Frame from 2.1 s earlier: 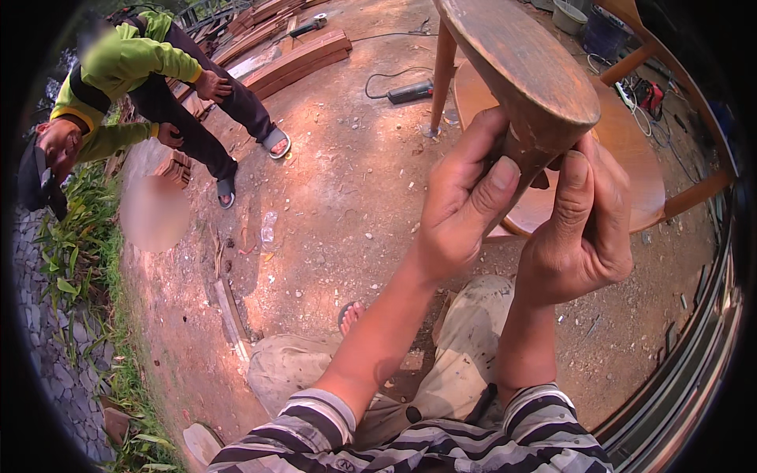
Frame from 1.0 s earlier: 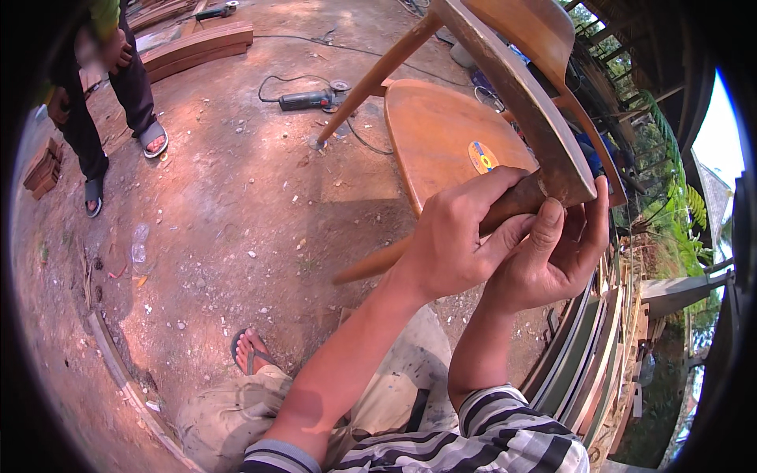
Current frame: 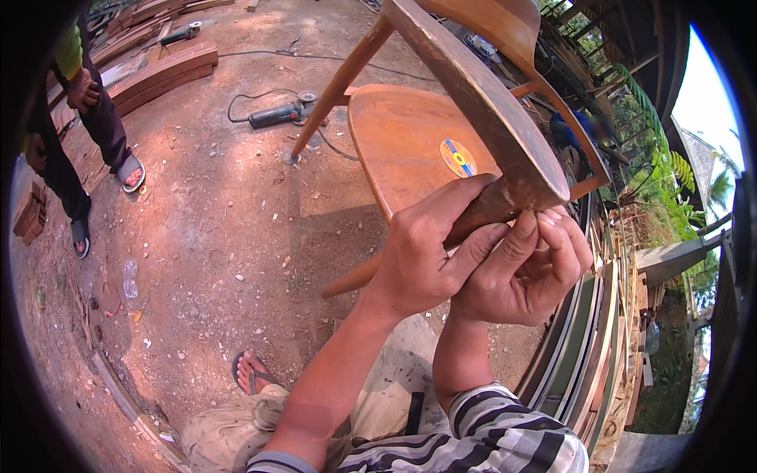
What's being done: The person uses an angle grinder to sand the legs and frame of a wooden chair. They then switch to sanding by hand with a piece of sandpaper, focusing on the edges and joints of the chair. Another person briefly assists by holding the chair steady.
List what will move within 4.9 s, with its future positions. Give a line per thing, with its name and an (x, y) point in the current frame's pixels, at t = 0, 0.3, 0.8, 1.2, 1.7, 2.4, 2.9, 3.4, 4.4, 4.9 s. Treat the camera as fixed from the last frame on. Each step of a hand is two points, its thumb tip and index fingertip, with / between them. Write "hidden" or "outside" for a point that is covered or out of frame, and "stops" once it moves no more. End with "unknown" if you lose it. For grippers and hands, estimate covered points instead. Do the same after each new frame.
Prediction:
left hand: (501, 226)/(491, 179) (501, 224)/(487, 182) (496, 225)/(481, 181) (491, 226)/(475, 183) (481, 214)/(477, 185) (482, 216)/(480, 182) (484, 218)/(481, 180) (352, 189)/(370, 136) (508, 216)/(477, 179) (512, 199)/(493, 189)
right hand: (523, 219)/(550, 218) (545, 210)/(553, 209) (534, 209)/(545, 209) (545, 212)/(551, 210) (517, 215)/(565, 162) (523, 209)/(559, 168) (521, 206)/(558, 168) (559, 236)/(562, 161) (531, 195)/(534, 188) (539, 198)/(538, 188)

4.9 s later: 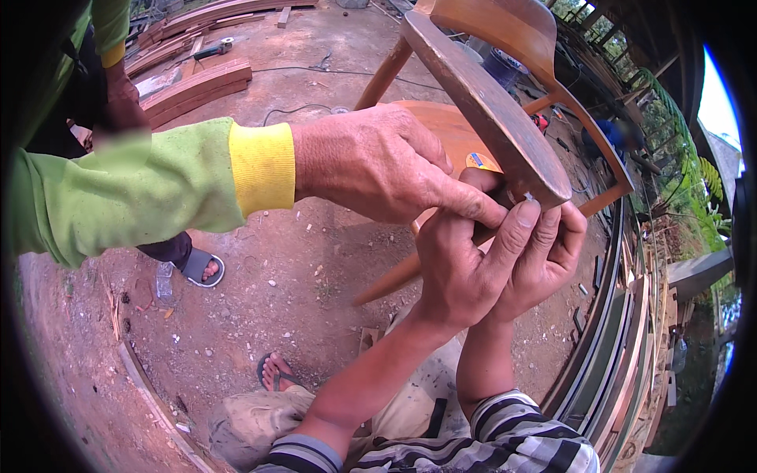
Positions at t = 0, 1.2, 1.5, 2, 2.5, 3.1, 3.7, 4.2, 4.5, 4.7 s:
left hand: (514, 209)/(499, 200) (444, 211)/(486, 209) (431, 211)/(478, 193) (473, 167)/(504, 109) (427, 154)/(420, 101) (486, 223)/(476, 183) (493, 224)/(466, 187) (497, 225)/(463, 186) (469, 230)/(445, 188) (461, 234)/(436, 190)
right hand: (545, 207)/(545, 198) (548, 215)/(547, 197) (547, 214)/(547, 196) (537, 205)/(542, 191) (530, 199)/(535, 192) (527, 201)/(533, 193) (522, 204)/(526, 190) (506, 201)/(512, 195) (506, 207)/(511, 200) (505, 211)/(516, 205)

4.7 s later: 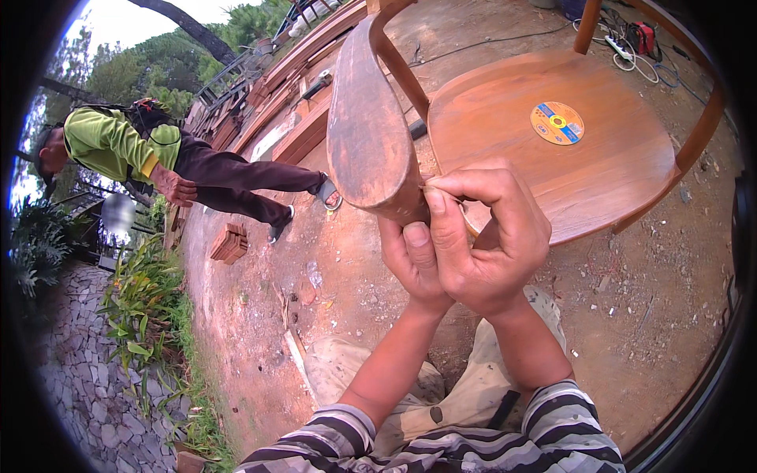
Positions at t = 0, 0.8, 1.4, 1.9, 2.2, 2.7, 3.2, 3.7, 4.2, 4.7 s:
small crumpled scrap of translucent tape: (455, 199) (444, 205) (445, 180) (442, 194) (455, 174) (442, 170) (461, 147) (450, 163) (509, 112) (509, 112)
left hand: (406, 227)/(415, 181) (448, 52)/(444, 89) (416, 45)/(424, 95) (417, 48)/(431, 93) (415, 44)/(417, 103) (405, 40)/(414, 102) (362, 37)/(399, 88) (360, 42)/(398, 89) (365, 33)/(403, 91) (352, 34)/(397, 91)
right hand: (435, 194)/(441, 183) (418, 200)/(425, 180) (410, 192)/(420, 172) (398, 193)/(409, 183) (406, 178)/(414, 166) (399, 179)/(407, 165) (388, 190)/(381, 178) (392, 172)/(401, 164) (411, 233)/(402, 199) (407, 214)/(412, 197)

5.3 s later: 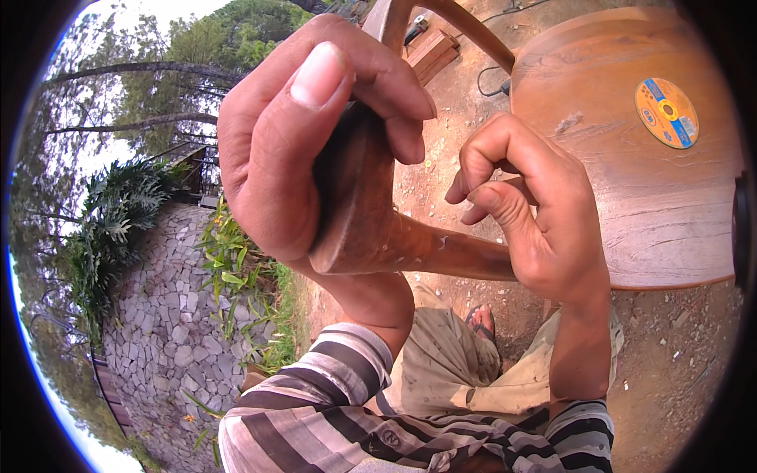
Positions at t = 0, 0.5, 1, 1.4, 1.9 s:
left hand: (236, 109)/(382, 102) (237, 94)/(374, 98) (232, 106)/(376, 101) (239, 99)/(379, 101) (231, 102)/(374, 100)
right hand: (457, 201)/(475, 191) (442, 239)/(457, 227) (445, 239)/(463, 226) (448, 227)/(465, 221) (450, 254)/(451, 247)

